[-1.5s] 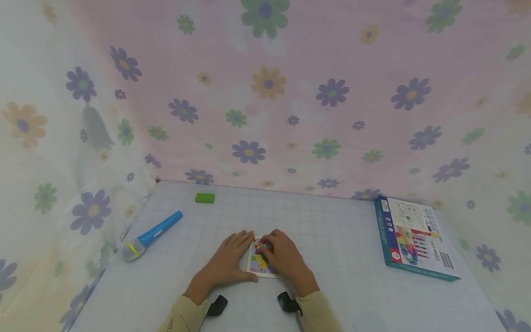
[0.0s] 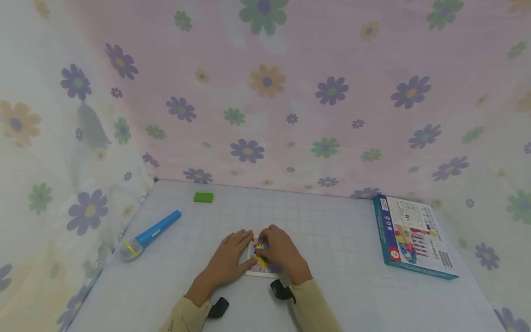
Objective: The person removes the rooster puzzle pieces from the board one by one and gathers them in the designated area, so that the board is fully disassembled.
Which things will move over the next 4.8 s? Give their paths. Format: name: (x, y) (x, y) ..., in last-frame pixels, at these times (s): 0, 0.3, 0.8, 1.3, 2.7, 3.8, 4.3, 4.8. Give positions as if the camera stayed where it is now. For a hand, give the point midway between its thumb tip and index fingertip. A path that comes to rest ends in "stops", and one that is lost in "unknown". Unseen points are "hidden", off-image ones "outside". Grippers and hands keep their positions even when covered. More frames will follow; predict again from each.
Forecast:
rooster head puzzle piece: (259, 245) (259, 245) (260, 244) (259, 246) (269, 213) stops
right hand: (262, 249) (263, 248) (262, 248) (263, 244) (273, 213) (276, 220) (275, 248) (273, 250)

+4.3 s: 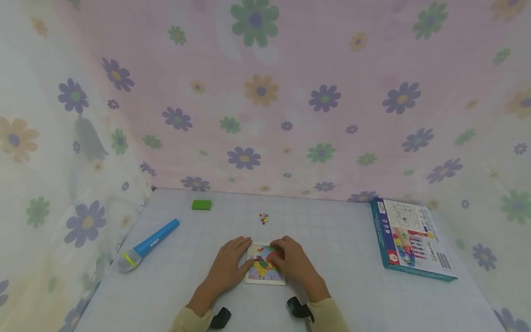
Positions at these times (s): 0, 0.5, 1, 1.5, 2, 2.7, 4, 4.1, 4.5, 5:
right hand: (273, 254) (272, 255) (272, 257) (272, 256) (272, 256) (272, 256) (271, 252) (271, 252) (272, 249) (278, 242)

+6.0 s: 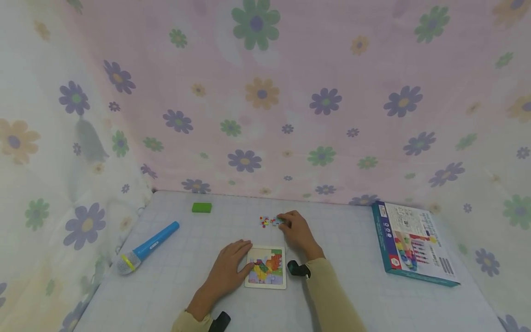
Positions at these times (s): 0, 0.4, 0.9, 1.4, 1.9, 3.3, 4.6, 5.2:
green and red corner puzzle piece: (277, 255) (277, 255) (277, 255) (277, 255) (277, 255) (277, 255) (280, 252) (292, 237)
right hand: (283, 222) (284, 222) (284, 222) (284, 222) (287, 229) (281, 260) (286, 252) (297, 237)

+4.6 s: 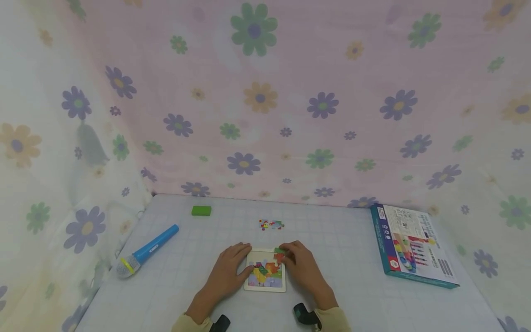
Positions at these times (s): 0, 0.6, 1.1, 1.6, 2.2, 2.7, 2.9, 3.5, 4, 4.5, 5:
green and red corner puzzle piece: (280, 255) (292, 239) (291, 226) stops
right hand: (286, 255) (296, 239) (296, 227) (296, 225) (297, 225) (297, 231) (293, 236) (279, 252) (273, 263) (260, 275) (260, 280)

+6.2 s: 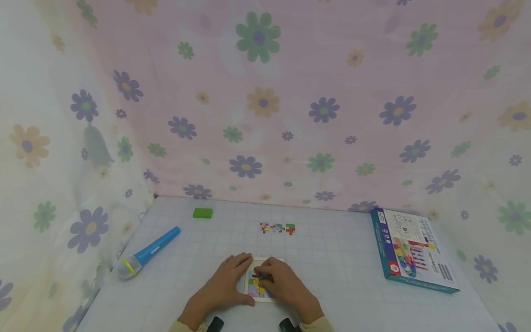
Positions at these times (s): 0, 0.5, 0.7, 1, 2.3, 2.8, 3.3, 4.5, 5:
purple and yellow edge puzzle piece: (257, 275) (257, 275) (257, 275) (257, 274) (266, 245) (266, 241) stops
right hand: (260, 278) (260, 277) (260, 278) (260, 278) (272, 244) (272, 240) (274, 241) (269, 277) (268, 278)

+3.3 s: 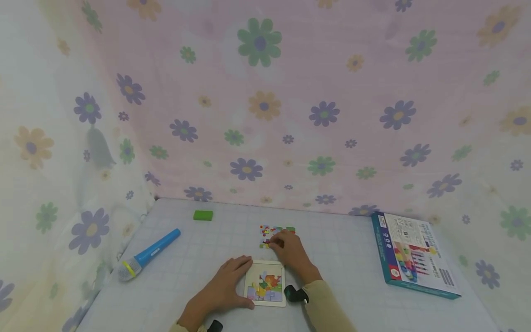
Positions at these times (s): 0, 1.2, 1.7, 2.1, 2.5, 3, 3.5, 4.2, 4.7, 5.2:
green and orange rooster body puzzle piece: (265, 282) (265, 282) (265, 282) (265, 282) (266, 281) (266, 280) (265, 278) (273, 261) (278, 244) (278, 244)
right hand: (274, 244) (268, 280) (268, 282) (268, 281) (269, 281) (269, 282) (270, 277) (278, 259) (283, 244) (283, 243)

